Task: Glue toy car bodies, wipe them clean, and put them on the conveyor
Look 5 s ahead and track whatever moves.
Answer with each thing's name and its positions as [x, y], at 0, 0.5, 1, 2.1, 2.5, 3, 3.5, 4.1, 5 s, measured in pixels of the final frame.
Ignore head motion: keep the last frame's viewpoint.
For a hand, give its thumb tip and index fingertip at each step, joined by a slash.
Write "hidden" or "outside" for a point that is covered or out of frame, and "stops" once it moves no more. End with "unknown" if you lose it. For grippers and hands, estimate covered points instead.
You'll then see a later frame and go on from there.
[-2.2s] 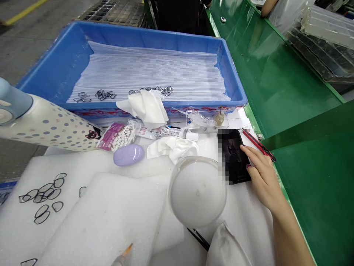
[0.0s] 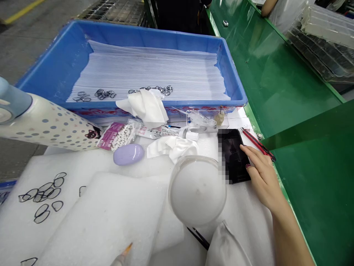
right hand: [250, 164]/[240, 146] [243, 171]/[245, 145] [242, 163]/[242, 140] [250, 166]/[245, 138] [250, 166]/[243, 140] [244, 163]/[242, 138] [252, 169]/[244, 140] [235, 164]/[242, 134] [249, 163]/[244, 137]

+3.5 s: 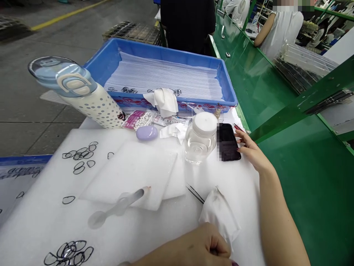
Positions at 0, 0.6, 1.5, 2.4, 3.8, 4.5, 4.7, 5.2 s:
left hand: outside/[204, 258] outside/[204, 256] outside/[203, 257] outside/[204, 257] outside outside stops
right hand: [239, 150]/[234, 131] [226, 148]/[233, 127] [237, 147]/[234, 129] [238, 147]/[234, 127] [235, 139]/[232, 131] [235, 152]/[229, 134] stops

